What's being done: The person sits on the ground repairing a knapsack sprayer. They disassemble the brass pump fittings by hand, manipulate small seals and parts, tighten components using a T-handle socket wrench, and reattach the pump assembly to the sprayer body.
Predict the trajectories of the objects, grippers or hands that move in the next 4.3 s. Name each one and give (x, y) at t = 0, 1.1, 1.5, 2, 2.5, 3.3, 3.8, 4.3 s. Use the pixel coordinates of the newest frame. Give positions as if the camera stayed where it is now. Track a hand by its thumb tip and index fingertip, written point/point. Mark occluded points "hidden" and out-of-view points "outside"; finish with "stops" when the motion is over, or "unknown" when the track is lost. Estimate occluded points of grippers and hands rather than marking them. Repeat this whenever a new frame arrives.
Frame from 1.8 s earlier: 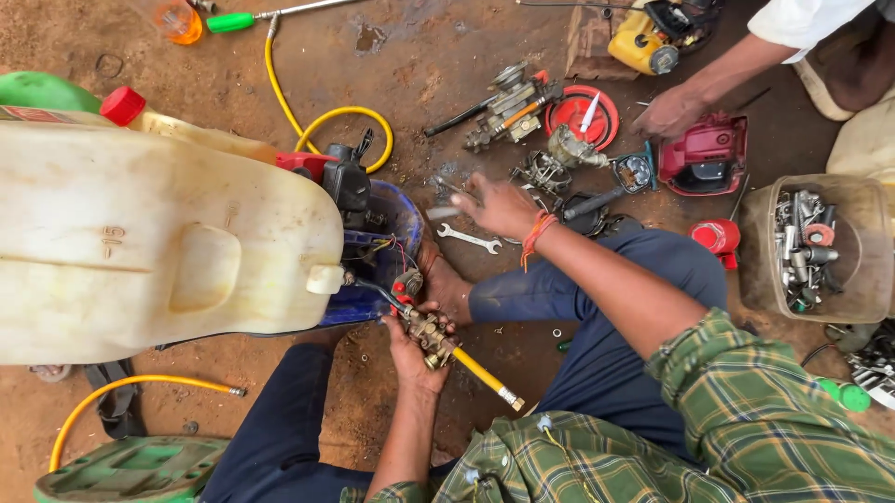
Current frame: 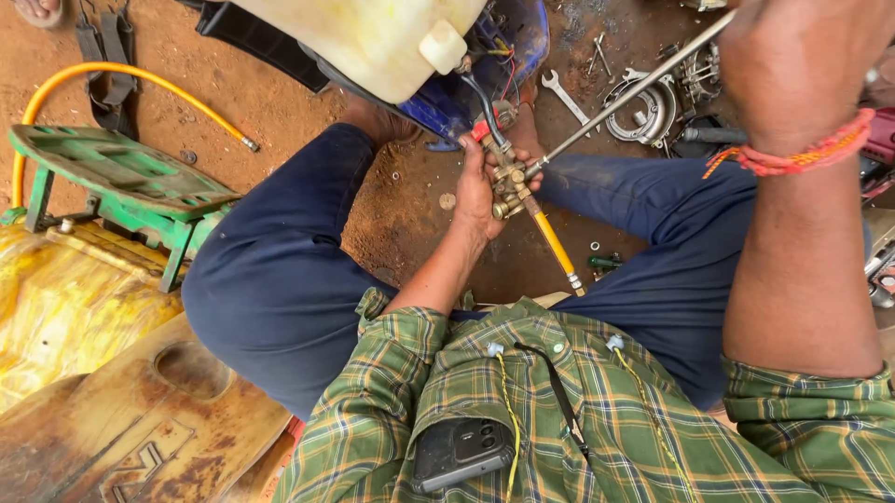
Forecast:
steel T-handle socket wrench: (657, 73) (622, 121) (662, 93) (682, 50) (676, 54) (647, 128) (642, 118) (612, 179)
left hand: (460, 137)/(517, 151) (490, 124)/(525, 144) (485, 117)/(524, 134) (474, 121)/(517, 136) (476, 126)/(518, 142) (482, 121)/(524, 141) (478, 122)/(525, 146) (465, 128)/(512, 136)
right hand: (786, 17)/(774, 27) (612, 2)/outside (698, 54)/(686, 33) (778, 5)/outside (750, 1)/outside outside/(811, 79) outside/(779, 58) (735, 173)/(686, 173)

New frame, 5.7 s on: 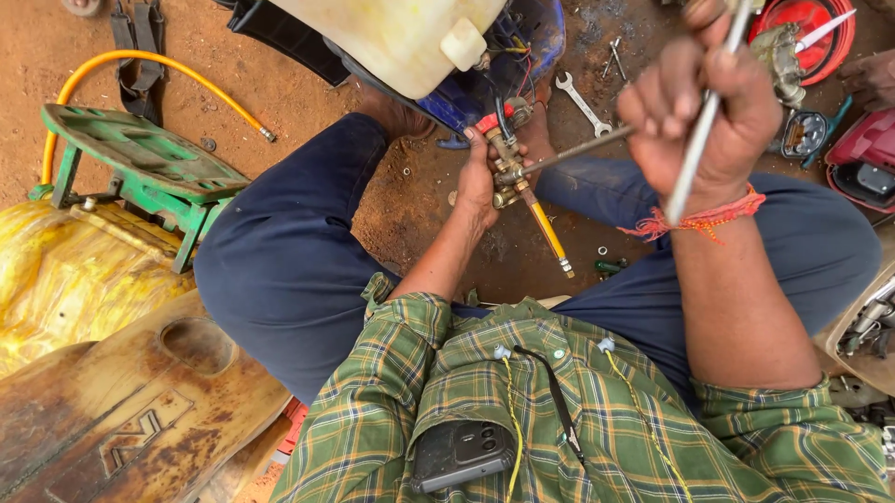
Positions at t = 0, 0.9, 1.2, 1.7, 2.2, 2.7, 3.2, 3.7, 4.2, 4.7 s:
steel T-handle socket wrench: (615, 136) (652, 111) (624, 87) (633, 91) (678, 105) (681, 117) (655, 80) (643, 123) (655, 106) (693, 143)
brass pump head fitting: (506, 191) (497, 187) (494, 195) (501, 197) (507, 194) (492, 198) (495, 196) (496, 193) (510, 196) (488, 201)
left hand: (469, 130)/(519, 148) (478, 118)/(512, 141) (486, 129)/(520, 141) (488, 126)/(516, 138) (501, 148)/(520, 150) (491, 148)/(513, 156) (493, 144)/(518, 158) (491, 145)/(513, 147) (503, 147)/(523, 153) (483, 149)/(499, 145)
right hand: (730, 47)/(694, 47) (680, 48)/(652, 35) (609, 25)/outside (709, 24)/outside outside/(677, 34) (732, 5)/(686, 50) (734, 51)/(731, 6) (741, 40)/(686, 18) (722, 73)/(714, 25) outside/(839, 51)

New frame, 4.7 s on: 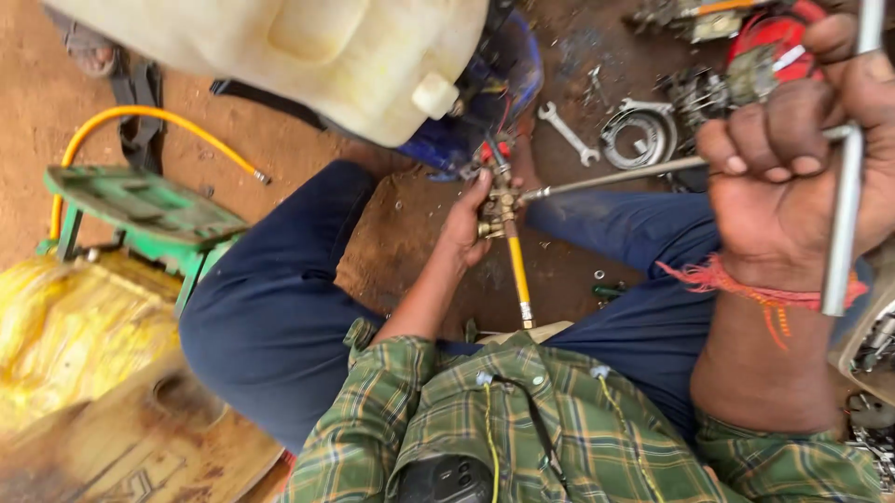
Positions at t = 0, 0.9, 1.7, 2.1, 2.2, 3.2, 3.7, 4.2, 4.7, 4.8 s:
steel T-handle socket wrench: (678, 165) (580, 196) (626, 96) (601, 99) (608, 100) (671, 75) (602, 82) (569, 95) stops
pump assembly with red knob and yellow hose: (502, 187) (505, 193) (514, 193) (504, 195) (507, 196) (488, 181) (463, 178) (447, 172) (440, 174) (438, 173)
brass pump head fitting: (494, 222) (492, 228) (502, 228) (496, 225) (499, 227) (491, 220) (467, 215) (441, 210) (431, 213) (429, 214)
left hand: (485, 173)/(502, 167) (494, 173)/(510, 170) (500, 170)/(520, 176) (494, 173)/(522, 187) (495, 171)/(525, 190) (478, 162)/(503, 163) (451, 177)/(480, 181) (439, 167)/(466, 179) (437, 137)/(431, 119) (441, 138)/(434, 125)
right hand: (872, 73)/(813, 71) (585, 171)/(562, 149) (702, 54)/(648, 26) (672, 30)/(642, 2) (661, 38)/outside outside (636, 43)/(611, 53) (610, 29)/(585, 8) (531, 337)/(371, 387) (554, 321)/(390, 368)

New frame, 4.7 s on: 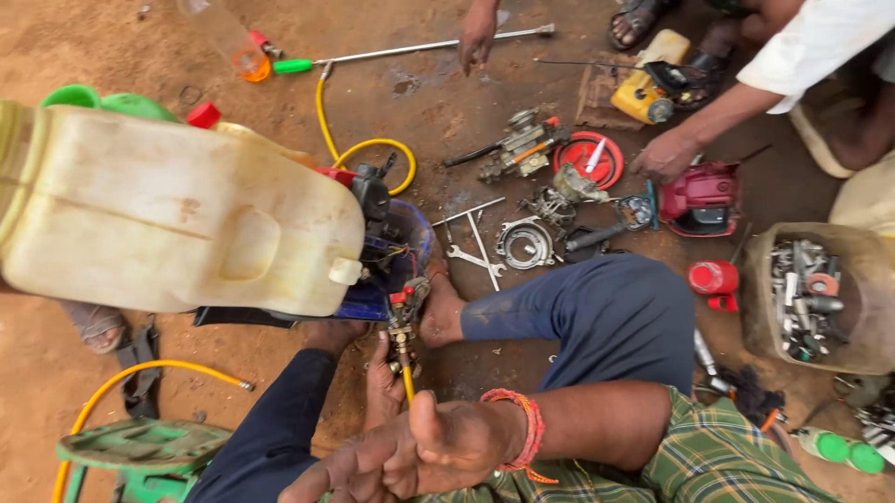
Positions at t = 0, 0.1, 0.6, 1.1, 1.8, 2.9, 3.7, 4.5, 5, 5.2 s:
pump assembly with red knob and yellow hose: (401, 324) (400, 323) (394, 297) (407, 301) stops
brass pump head fitting: (399, 359) (397, 359) (384, 332) (372, 334) (375, 393) outside outside (308, 394) (374, 350) (410, 343)
left hand: (388, 294)/(381, 282) (390, 294)/(383, 286) (377, 310)/(383, 304) (364, 322)/(367, 311) (354, 339)/(392, 327) outside/(436, 452) (355, 467)/(356, 396) (328, 335)/(363, 348) (373, 309)/(393, 307) (430, 314)/(439, 304)
right hand: (428, 401)/(330, 492) (439, 384)/(340, 466) (423, 295)/(467, 222) (476, 285)/(528, 259) (411, 367)/(388, 346) (468, 472)/(472, 470) (398, 418)/(404, 390) (525, 289)/(480, 287) (440, 306)/(429, 284) (445, 360)/(440, 326)

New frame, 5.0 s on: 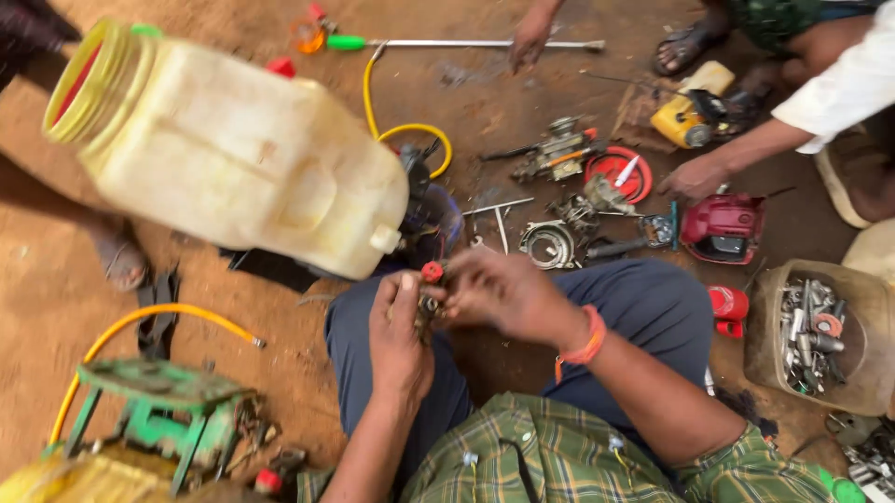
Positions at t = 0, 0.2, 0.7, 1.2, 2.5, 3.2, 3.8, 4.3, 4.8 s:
brass pump head fitting: (425, 310) (451, 308) (467, 328) (426, 321) (366, 355) stops
black rubber seal ring: hidden hidden hidden hidden (685, 102) (480, 384) (492, 344) (525, 315) (530, 318)
small metal spring valve: hidden hidden hidden (467, 319) hidden hidden hidden (522, 321) (527, 324)
left hand: (410, 275)/(426, 274) (460, 284)/(465, 275) (490, 305)/(481, 322) (444, 293)/(471, 291) (361, 334)/(346, 326) (467, 411)/(461, 368) (488, 350)/(482, 339) (525, 323)/(521, 304) (523, 328)/(530, 306)
right hand: (479, 274)/(465, 252) (473, 329)/(470, 295) (483, 349)/(485, 334) (469, 330)/(465, 310) (683, 115)/(706, 107) (494, 410)/(494, 395) (501, 353)/(501, 333) (537, 320)/(531, 312) (540, 327)/(536, 324)

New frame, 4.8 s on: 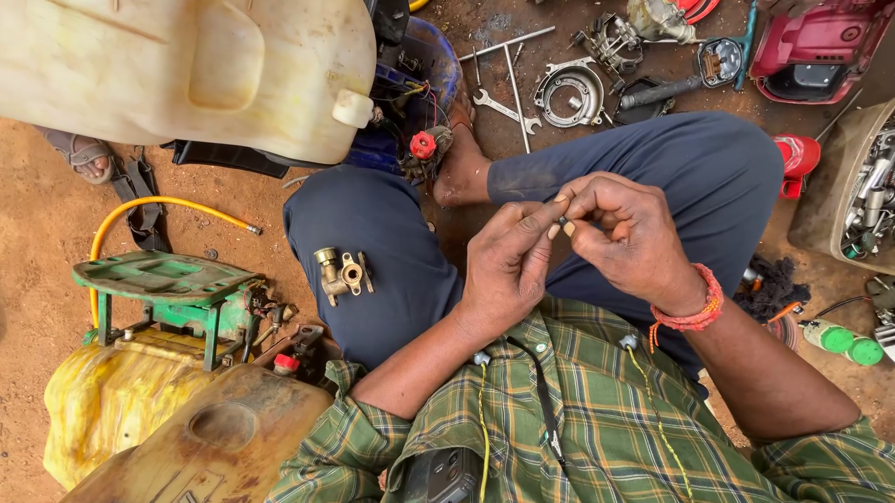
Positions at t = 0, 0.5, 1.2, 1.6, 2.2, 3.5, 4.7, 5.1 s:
black rubber seal ring: (564, 219) (571, 222) (715, 201) (757, 196) (735, 208) stops
small metal spring valve: (559, 222) (562, 223) (529, 228) (550, 237) (560, 244) (572, 244) (556, 237) (546, 227)
left hand: (554, 228)/(564, 200) (565, 229)/(571, 199) (528, 224)/(546, 211) (541, 230)/(546, 226) (554, 254)/(569, 235) (566, 257)/(575, 233) (551, 248)/(555, 224) (542, 241)/(544, 215)
right hand: (575, 224)/(570, 221) (569, 229)/(581, 223) (691, 194)/(706, 178) (743, 206)/(756, 183) (570, 257)/(568, 242) (608, 255)/(607, 245) (611, 241)/(602, 239) (604, 245)/(595, 237)

